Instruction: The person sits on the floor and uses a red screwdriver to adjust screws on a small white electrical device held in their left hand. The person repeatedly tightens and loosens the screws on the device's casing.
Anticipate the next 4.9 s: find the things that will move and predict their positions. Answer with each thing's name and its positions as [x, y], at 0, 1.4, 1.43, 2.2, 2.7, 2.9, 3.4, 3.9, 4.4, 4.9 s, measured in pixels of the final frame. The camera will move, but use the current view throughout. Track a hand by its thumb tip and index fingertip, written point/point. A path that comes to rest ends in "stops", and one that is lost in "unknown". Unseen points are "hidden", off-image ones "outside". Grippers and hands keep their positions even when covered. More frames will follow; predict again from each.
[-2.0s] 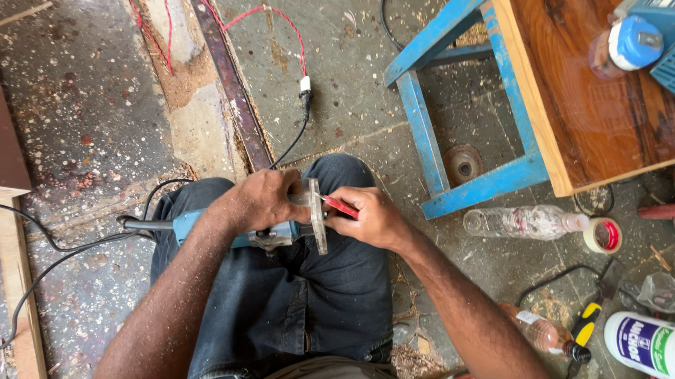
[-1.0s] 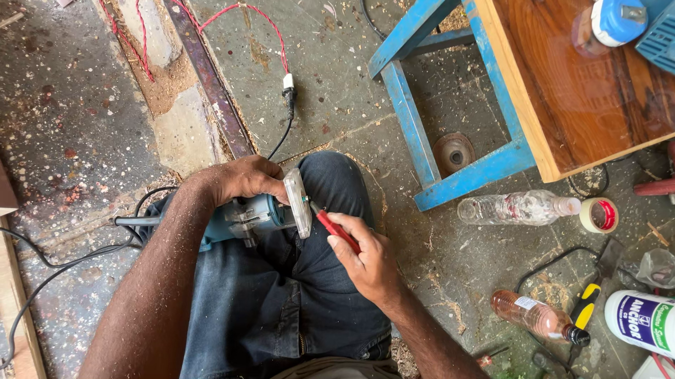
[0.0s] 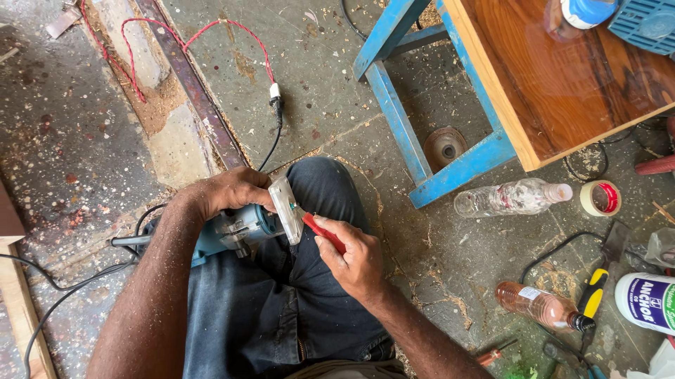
red-handled blade tool: [326, 234] [323, 237] [322, 236] [322, 239] [321, 238] [321, 241] stops
right hand: [318, 237]/[317, 218] [318, 241]/[317, 221] [318, 241]/[317, 221] [317, 241]/[316, 222] [317, 241]/[317, 223] [320, 245]/[319, 225] [318, 252]/[319, 233] stops

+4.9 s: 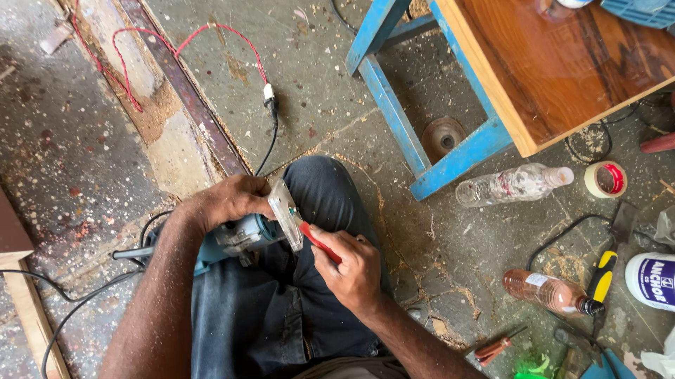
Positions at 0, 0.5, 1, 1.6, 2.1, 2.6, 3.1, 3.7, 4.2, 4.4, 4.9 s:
red-handled blade tool: [321, 243] [317, 236] [312, 231] [312, 230] [311, 230] [311, 230] [320, 236] [315, 231] [313, 230] stops
right hand: [316, 249]/[315, 230] [317, 243]/[311, 226] [321, 238]/[308, 222] [320, 237]/[309, 221] [317, 238]/[310, 220] [316, 238]/[309, 219] [318, 240]/[315, 219] [318, 238]/[314, 218] stops

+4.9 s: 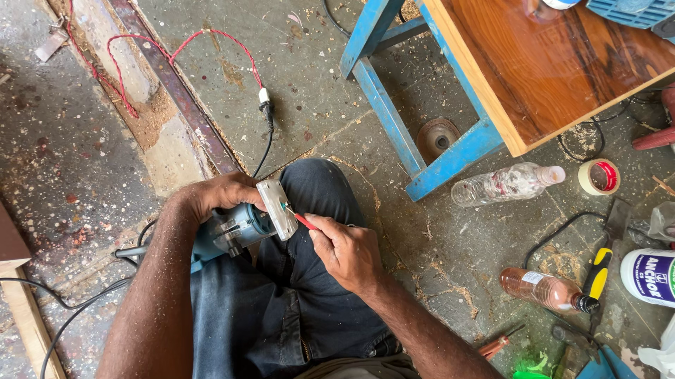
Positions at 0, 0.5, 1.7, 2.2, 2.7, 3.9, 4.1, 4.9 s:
red-handled blade tool: [309, 224] [325, 221] [308, 186] [304, 198] [316, 175] [300, 181] [319, 167] [309, 222]
left hand: [265, 209]/[268, 206] [263, 206]/[274, 203] [274, 196]/[278, 199] [274, 195]/[278, 200] [275, 193]/[277, 198] [273, 194]/[277, 198] [273, 194]/[277, 197] [276, 204]/[277, 197]
right hand: [314, 232]/[310, 216] [325, 230]/[326, 203] [296, 184]/[302, 179] [296, 200]/[290, 185] [296, 184]/[294, 177] [294, 181]/[298, 178] [307, 179]/[315, 153] [310, 231]/[311, 213]

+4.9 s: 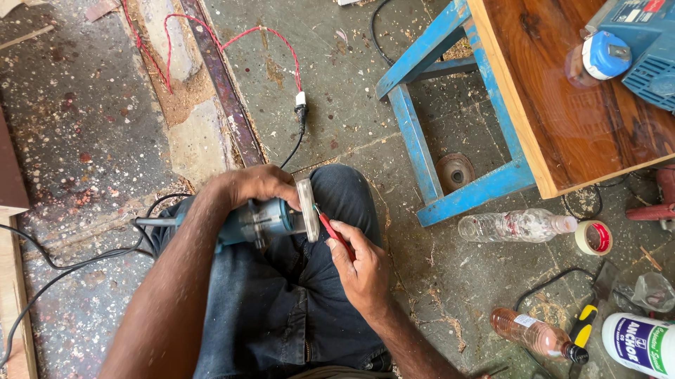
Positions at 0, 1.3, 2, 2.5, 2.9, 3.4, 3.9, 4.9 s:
blue trim router with clear base: [247, 221] [252, 228] [251, 229] [252, 234] [254, 233] [253, 233] [250, 235] [247, 234]
red-handled blade tool: [332, 232] [336, 246] [333, 242] [339, 258] [340, 262] [342, 257] [330, 223] [332, 220]
left hand: [299, 208]/[297, 201] [304, 218]/[288, 201] [304, 218]/[287, 200] [309, 231]/[290, 203] [304, 231]/[290, 201] [305, 230]/[290, 198] [304, 230]/[288, 202] [308, 227]/[283, 207]
right hand: [332, 240]/[335, 223] [334, 254]/[338, 238] [333, 253]/[337, 239] [338, 267]/[342, 253] [338, 270]/[342, 253] [342, 268]/[346, 250] [322, 231]/[326, 220] [320, 229]/[325, 220]

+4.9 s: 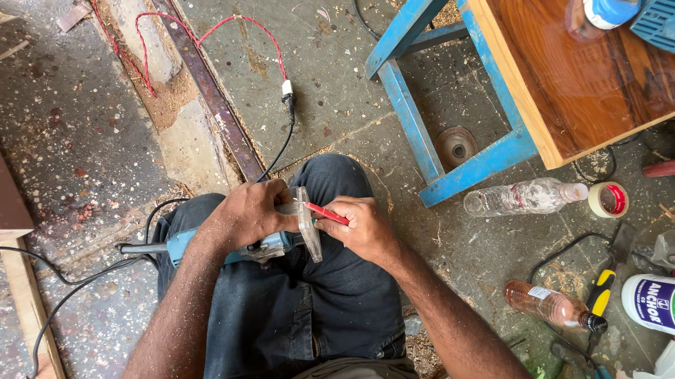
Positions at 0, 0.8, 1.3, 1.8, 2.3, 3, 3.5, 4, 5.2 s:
red-handled blade tool: [329, 215] [325, 192] [344, 256] [333, 262] [333, 260] [334, 254] [333, 254] [338, 252] [343, 255]
left hand: [305, 225]/[279, 206] [302, 230]/[282, 204] [299, 233]/[280, 208] [305, 239]/[279, 213] stops
right hand: [318, 226]/[322, 216] [321, 203]/[332, 209] [346, 269]/[346, 242] [332, 274]/[334, 246] [333, 272]/[332, 245] [335, 272]/[334, 244] [335, 270]/[334, 242] [338, 269]/[337, 245] [343, 268]/[343, 240]

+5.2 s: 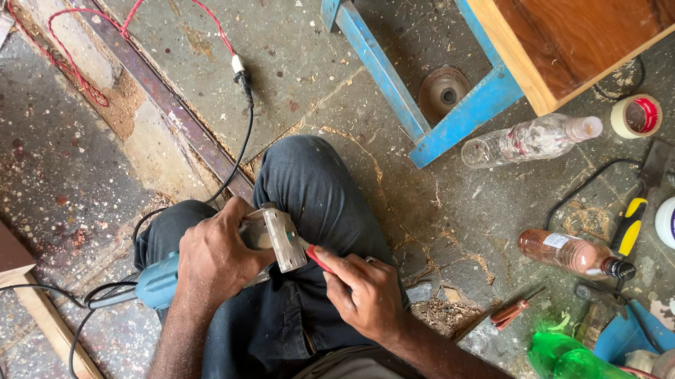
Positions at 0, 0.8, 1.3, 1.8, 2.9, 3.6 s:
blue trim router with clear base: [221, 262] [218, 261] [217, 259] [218, 259] [212, 248] [212, 245]
red-handled blade tool: [321, 260] [312, 258] [313, 258] [316, 256] [387, 190] [387, 190]
left hand: [284, 244]/[247, 222] [283, 240]/[245, 220] [274, 240]/[249, 213] [271, 236]/[250, 208] [263, 213]/[257, 200] [267, 216]/[258, 197]
right hand: [325, 271]/[319, 244] [323, 271]/[314, 243] [321, 271]/[312, 243] [324, 267]/[317, 241] [286, 222]/[282, 213] [288, 221]/[281, 212]

